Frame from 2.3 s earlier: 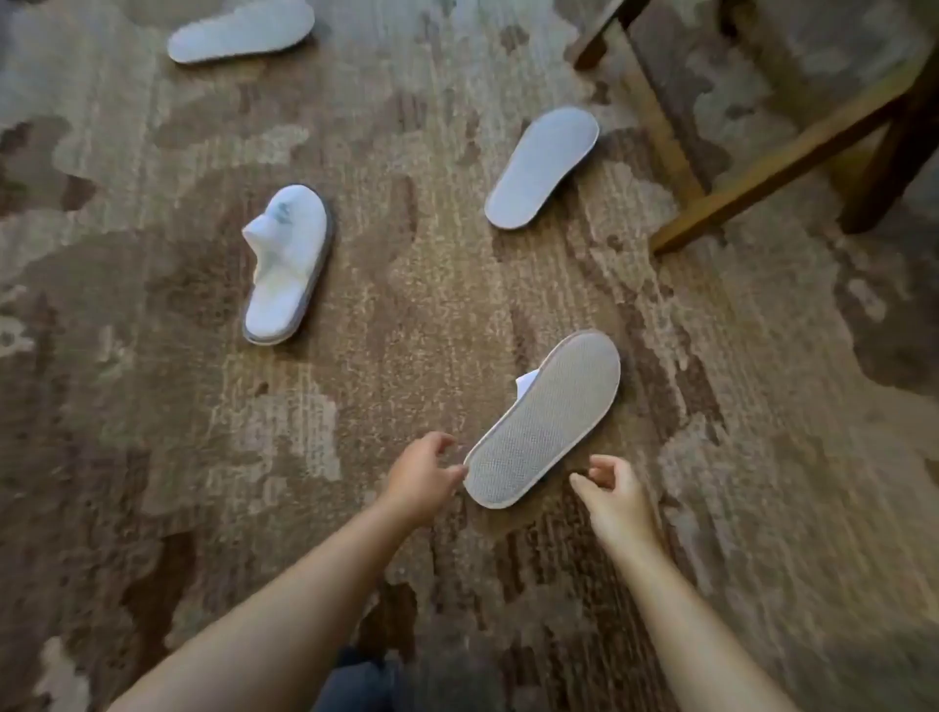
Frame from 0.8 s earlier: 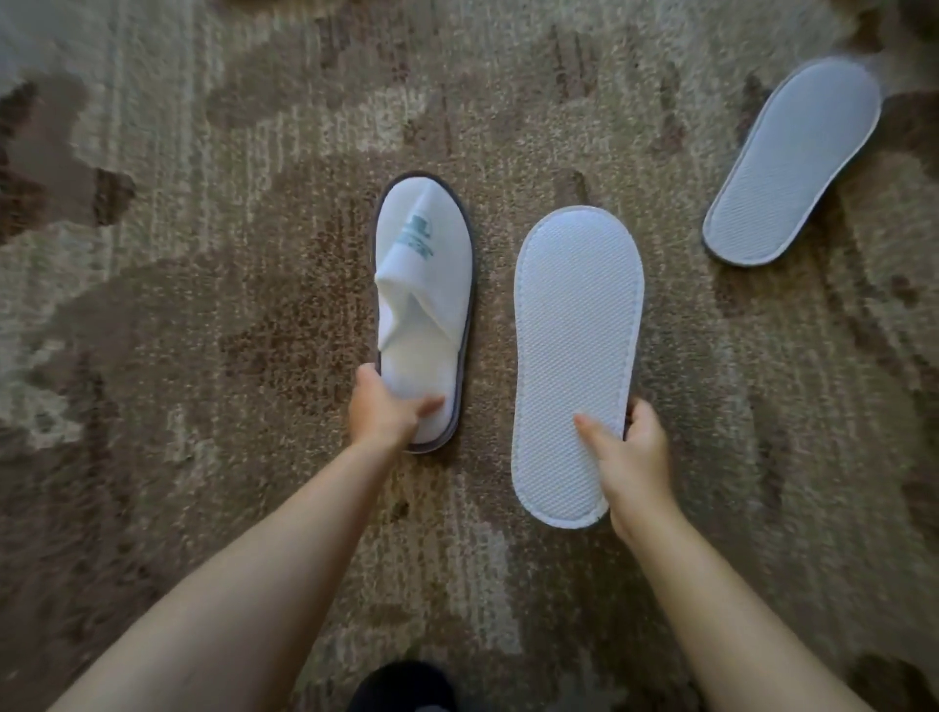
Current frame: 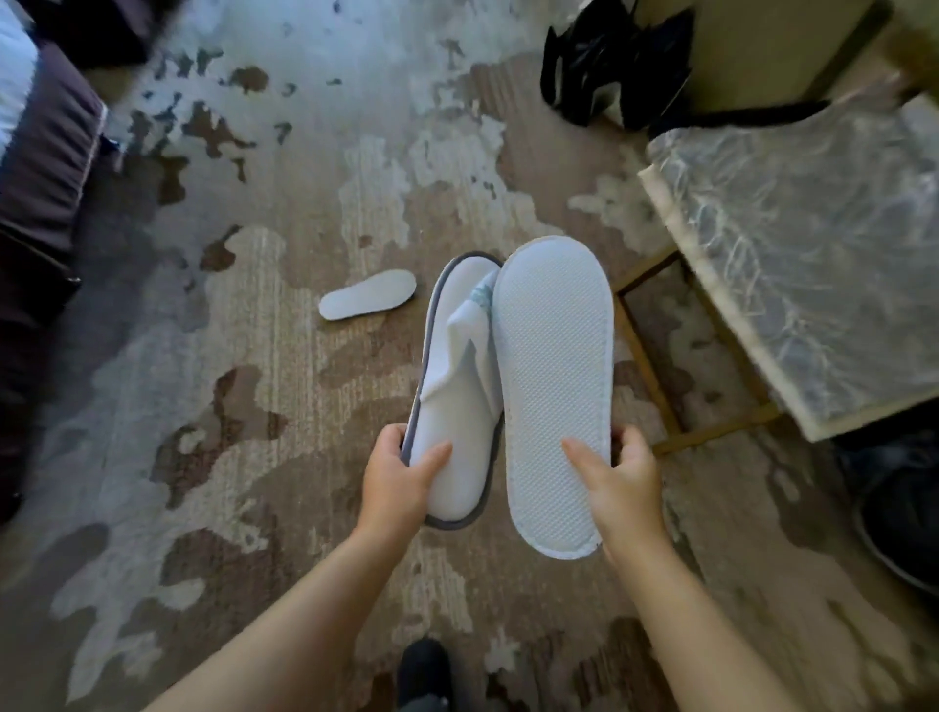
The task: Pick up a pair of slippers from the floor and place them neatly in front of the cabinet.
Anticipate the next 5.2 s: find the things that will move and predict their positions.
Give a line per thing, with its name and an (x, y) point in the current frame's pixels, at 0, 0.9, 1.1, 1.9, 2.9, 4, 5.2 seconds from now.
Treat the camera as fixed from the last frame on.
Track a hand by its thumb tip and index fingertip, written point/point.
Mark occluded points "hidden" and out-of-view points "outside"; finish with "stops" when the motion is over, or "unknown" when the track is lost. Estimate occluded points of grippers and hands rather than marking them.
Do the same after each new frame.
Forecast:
white slipper with green logo: (458, 389) hidden hidden hidden hidden outside outside
white slipper with green logo: (555, 396) hidden hidden hidden hidden outside outside

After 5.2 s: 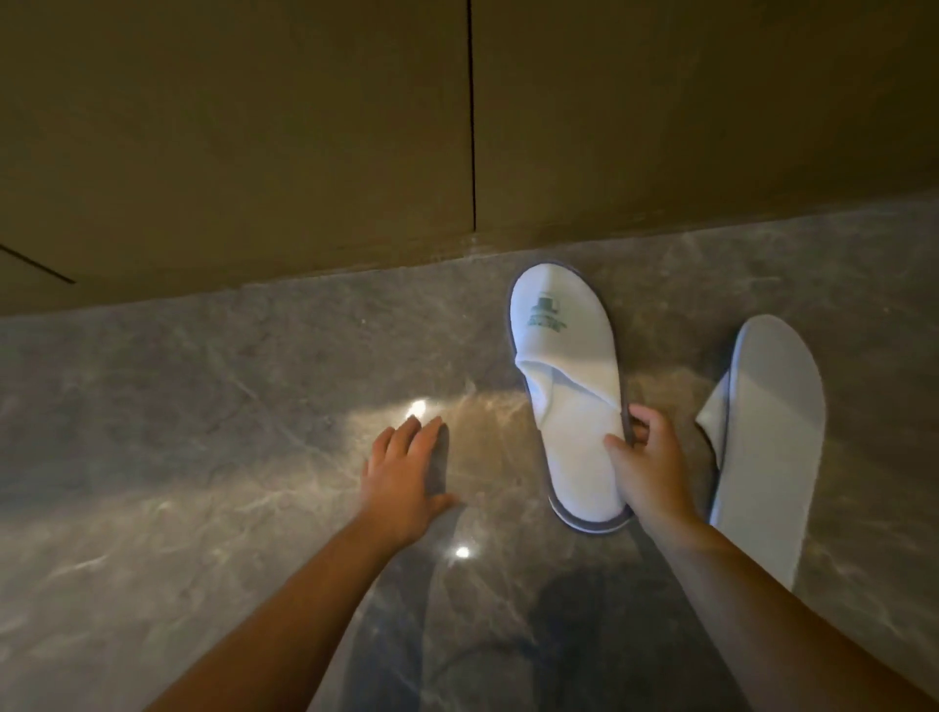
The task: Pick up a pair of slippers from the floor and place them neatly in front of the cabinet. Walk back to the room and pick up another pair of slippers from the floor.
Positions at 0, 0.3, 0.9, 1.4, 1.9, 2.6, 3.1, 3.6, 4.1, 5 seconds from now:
white slipper with green logo: (571, 396) (564, 393) (556, 370) (569, 373) (569, 373) (568, 368) (565, 363) (550, 368) (543, 369) hidden
white slipper with green logo: (769, 458) (769, 458) (769, 458) (767, 463) (604, 387) (416, 414) (418, 407) (421, 390) (424, 390) hidden
left hand: (461, 489)/(432, 408) (449, 516)/(422, 427) (445, 514)/(418, 424) (551, 512)/(517, 422) (610, 468)/(581, 429) (432, 461)/(379, 435) (460, 536)/(420, 431) (465, 519)/(427, 419) (468, 519)/(425, 418) unknown
right hand: (601, 428)/(623, 404) (521, 494)/(595, 422) (562, 458)/(621, 399) (699, 505)/(784, 487) (632, 487)/(629, 439) (564, 477)/(616, 413) (539, 468)/(591, 393) (518, 470)/(572, 402) (514, 471)/(567, 402) unknown

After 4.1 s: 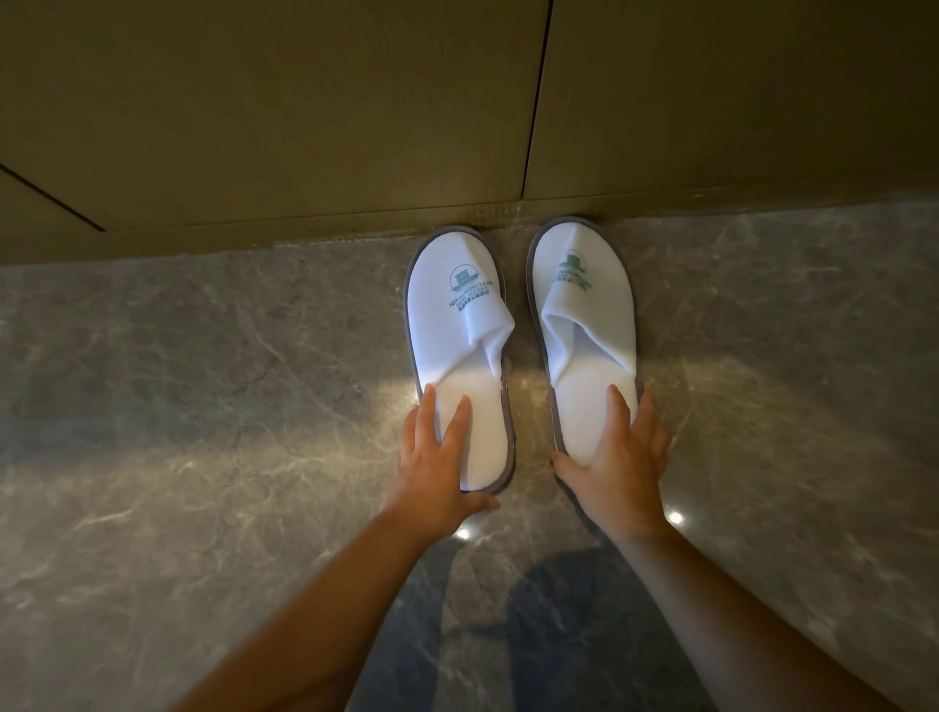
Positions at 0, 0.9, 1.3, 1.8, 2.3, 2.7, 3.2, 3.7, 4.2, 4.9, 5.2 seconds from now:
white slipper with green logo: (585, 346) (583, 280) stops
white slipper with green logo: (461, 360) (440, 308) stops

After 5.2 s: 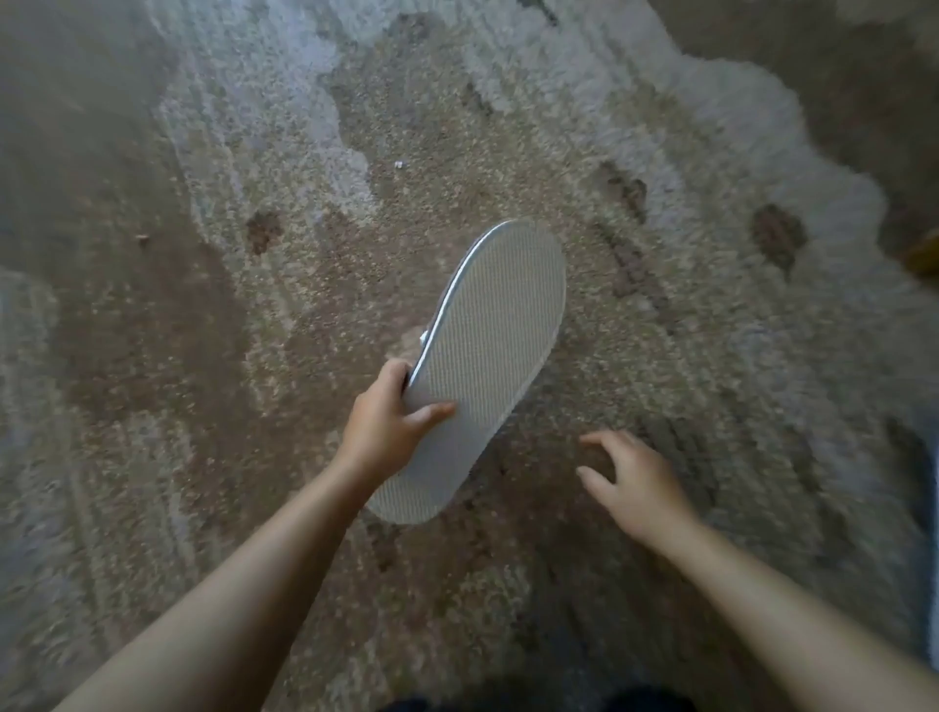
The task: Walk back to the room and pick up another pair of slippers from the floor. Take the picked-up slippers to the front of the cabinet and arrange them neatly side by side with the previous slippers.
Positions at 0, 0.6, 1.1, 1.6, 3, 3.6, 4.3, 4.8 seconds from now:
white slipper with green logo: (472, 370) (884, 467) (936, 435) hidden hidden hidden hidden hidden
left hand: (452, 399)/(425, 388) (855, 475)/(844, 450) (886, 466)/(861, 433) unknown
right hand: (575, 464)/(576, 435) (938, 617)/outside outside unknown

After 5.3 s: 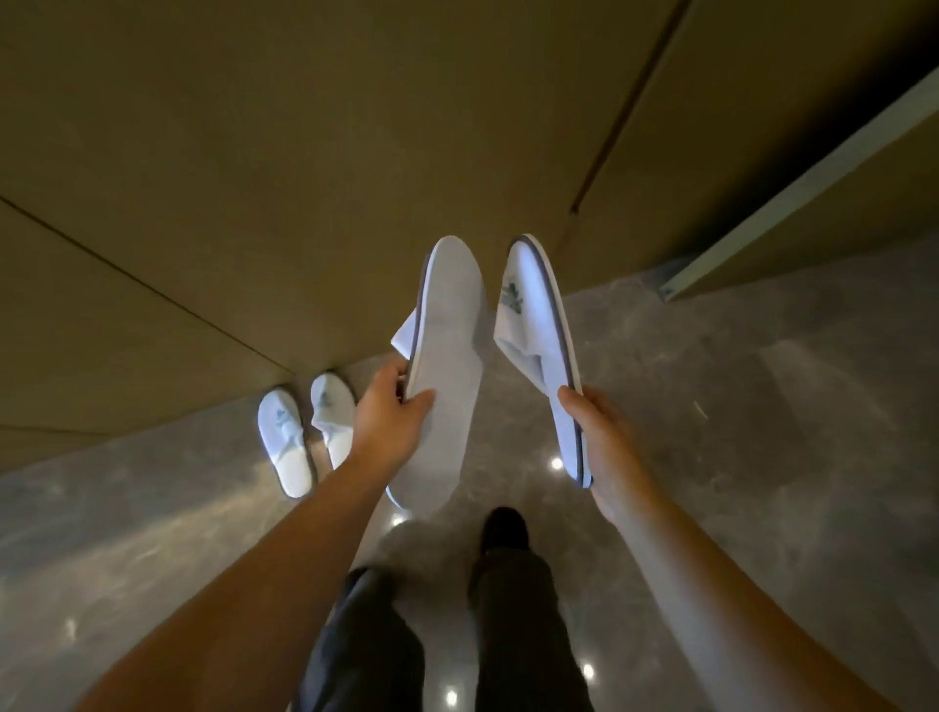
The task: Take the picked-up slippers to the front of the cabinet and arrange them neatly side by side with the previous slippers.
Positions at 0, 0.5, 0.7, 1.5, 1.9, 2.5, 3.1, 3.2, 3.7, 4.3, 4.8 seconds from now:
white slipper with green logo: (440, 374) (457, 397) (453, 400) (456, 388) (460, 381) (418, 410) (404, 406) stops
white slipper with green logo: (544, 357) (520, 396) (508, 394) (499, 381) stops
left hand: (428, 386)/(416, 368) (452, 403)/(444, 393) (449, 408)/(442, 398) (450, 399)/(447, 388) (442, 398)/(437, 385) (403, 428)/(390, 418) (374, 462)/(337, 438) stops
right hand: (554, 389)/(552, 395) (519, 413)/(519, 413) (506, 407)/(503, 409) (471, 395)/(482, 384) (445, 386)/(447, 380) (419, 408)/(423, 402) (397, 459)/(408, 414) stops

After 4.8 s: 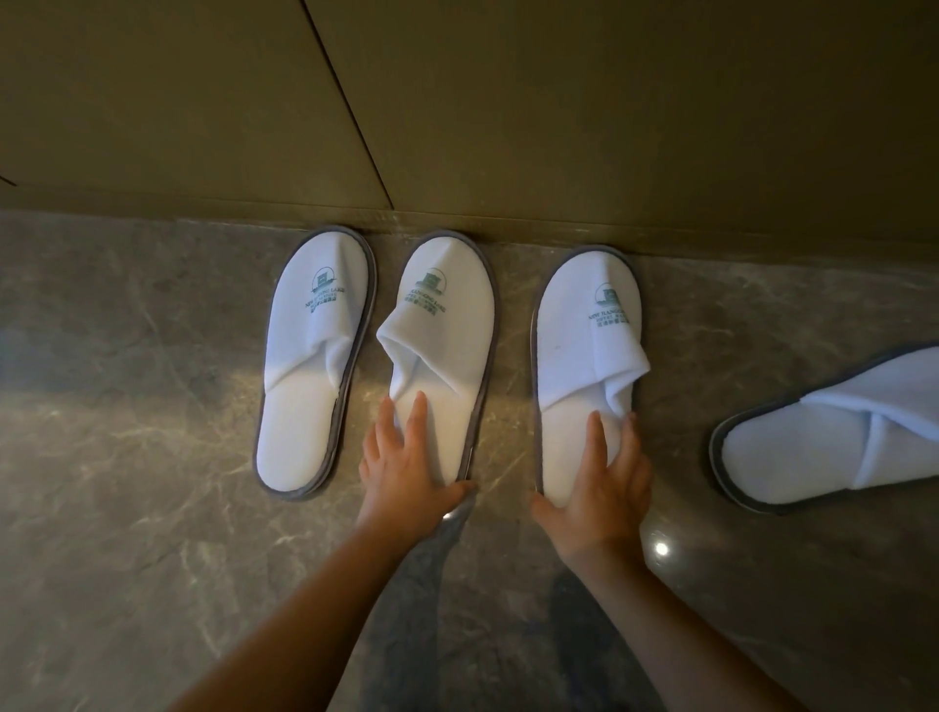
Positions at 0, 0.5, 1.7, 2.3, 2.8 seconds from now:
white slipper with green logo: (437, 361) (425, 376) stops
white slipper with green logo: (851, 436) (851, 436) (739, 403) (716, 399) (726, 405)
left hand: (477, 479)/(420, 386) (607, 487)/(589, 392) (613, 512)/(604, 409) (608, 510)/(602, 411) (641, 496)/(617, 396)
right hand: (520, 488)/(590, 406) (681, 463)/(733, 397) (701, 504)/(804, 443) (674, 500)/(778, 444) (690, 481)/(779, 427)

